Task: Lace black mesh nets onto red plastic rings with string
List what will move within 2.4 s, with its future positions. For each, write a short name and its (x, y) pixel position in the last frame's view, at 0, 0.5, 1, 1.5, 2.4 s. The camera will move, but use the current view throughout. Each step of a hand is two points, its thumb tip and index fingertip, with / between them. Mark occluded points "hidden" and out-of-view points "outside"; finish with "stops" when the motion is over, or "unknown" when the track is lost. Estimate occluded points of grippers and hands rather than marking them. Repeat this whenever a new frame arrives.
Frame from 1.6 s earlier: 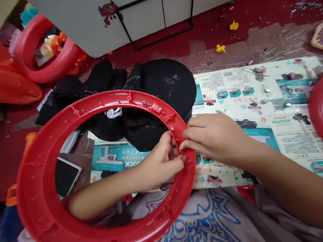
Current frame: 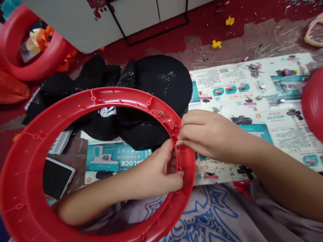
left hand: (190, 178)/(187, 156) (186, 181)/(192, 153) (188, 178)/(194, 150) (192, 175)/(188, 147) (186, 145)/(176, 127)
right hand: (181, 137)/(183, 143) (180, 146)/(188, 150) (181, 142)/(192, 152) (181, 133)/(182, 139) (178, 135)/(174, 138)

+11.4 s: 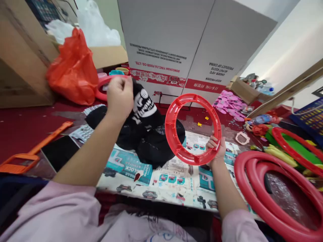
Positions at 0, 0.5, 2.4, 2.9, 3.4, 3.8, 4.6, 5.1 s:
red plastic ring: (193, 130) (182, 143) (179, 151) (179, 151) (179, 151) (179, 164) (194, 174) (180, 176)
black Throw Ball mesh net: (142, 111) (134, 94) (140, 126) (144, 131) (154, 140) (156, 144) (190, 180) (179, 168)
left hand: (133, 74)/(133, 81) (115, 55)/(138, 51) (130, 112)/(142, 109) (129, 110)/(146, 111) (155, 127)/(152, 122) (159, 131)/(158, 126) (188, 159)/(188, 156) (176, 141)/(174, 144)
right hand: (223, 135)/(217, 132) (211, 132)/(202, 134) unknown

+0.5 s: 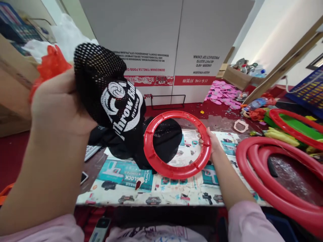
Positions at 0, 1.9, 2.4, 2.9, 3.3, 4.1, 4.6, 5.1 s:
red plastic ring: (178, 145) (176, 152) (176, 152) (176, 152) (179, 166) (190, 176) (181, 178) (182, 183)
black Throw Ball mesh net: (115, 104) (134, 134) (139, 138) (150, 146) (153, 149) (187, 183) (179, 169) (178, 170)
left hand: (84, 68)/(108, 60) (121, 122)/(133, 116) (119, 120)/(137, 118) (149, 132)/(146, 128) (153, 135)/(152, 130) (183, 161)/(183, 157) (173, 143)/(171, 146) (172, 146)/(169, 150)

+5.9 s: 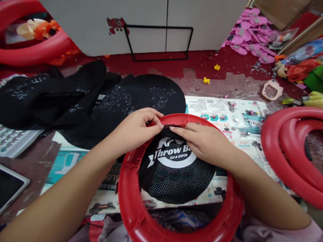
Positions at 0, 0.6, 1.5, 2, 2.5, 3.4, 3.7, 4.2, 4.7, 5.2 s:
red plastic ring: (180, 185) (180, 183) (180, 184) (179, 183) (179, 184) (181, 186) (181, 186) (174, 188) stops
left hand: (160, 126)/(159, 132) (159, 125)/(158, 131) (165, 127)/(173, 124) (166, 128)/(174, 125) (167, 127)/(174, 127) (167, 127)/(172, 128) (167, 128)/(173, 126) (161, 132)/(166, 121) (166, 127)/(174, 123) (165, 129)/(176, 122)
right hand: (186, 138)/(169, 129) (185, 138)/(168, 128) (187, 131)/(176, 124) (186, 130)/(176, 122) (186, 131)/(177, 121) (184, 132)/(174, 119) (184, 133)/(175, 122) (187, 131)/(177, 127) (188, 130)/(178, 124) (188, 128)/(178, 123)

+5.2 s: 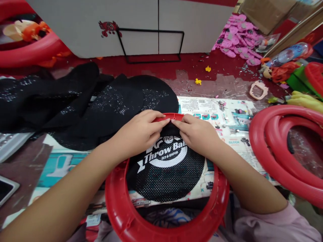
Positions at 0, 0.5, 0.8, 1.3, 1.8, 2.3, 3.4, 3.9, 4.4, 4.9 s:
red plastic ring: (167, 183) (166, 183) (165, 185) (164, 185) (164, 183) (164, 184) (154, 189) (157, 193) (158, 188) (158, 187)
black Throw Ball mesh net: (166, 162) (165, 162) (163, 164) (162, 164) (163, 164) (163, 163) (156, 167) (155, 168) (157, 168) (158, 167)
left hand: (158, 128)/(170, 121) (158, 128)/(169, 121) (154, 127)/(164, 123) (161, 132)/(169, 121) (161, 131)/(171, 122) (161, 131)/(171, 122) (157, 127)/(160, 113) (155, 130)/(162, 115) (160, 131)/(172, 124) (160, 131)/(170, 126)
right hand: (180, 127)/(171, 122) (180, 128)/(173, 122) (179, 131)/(172, 127) (181, 130)/(172, 127) (183, 127)/(175, 124) (182, 126)/(175, 124) (177, 138)/(172, 136) (181, 133)/(170, 132) (183, 130)/(172, 127) (182, 130)/(172, 127)

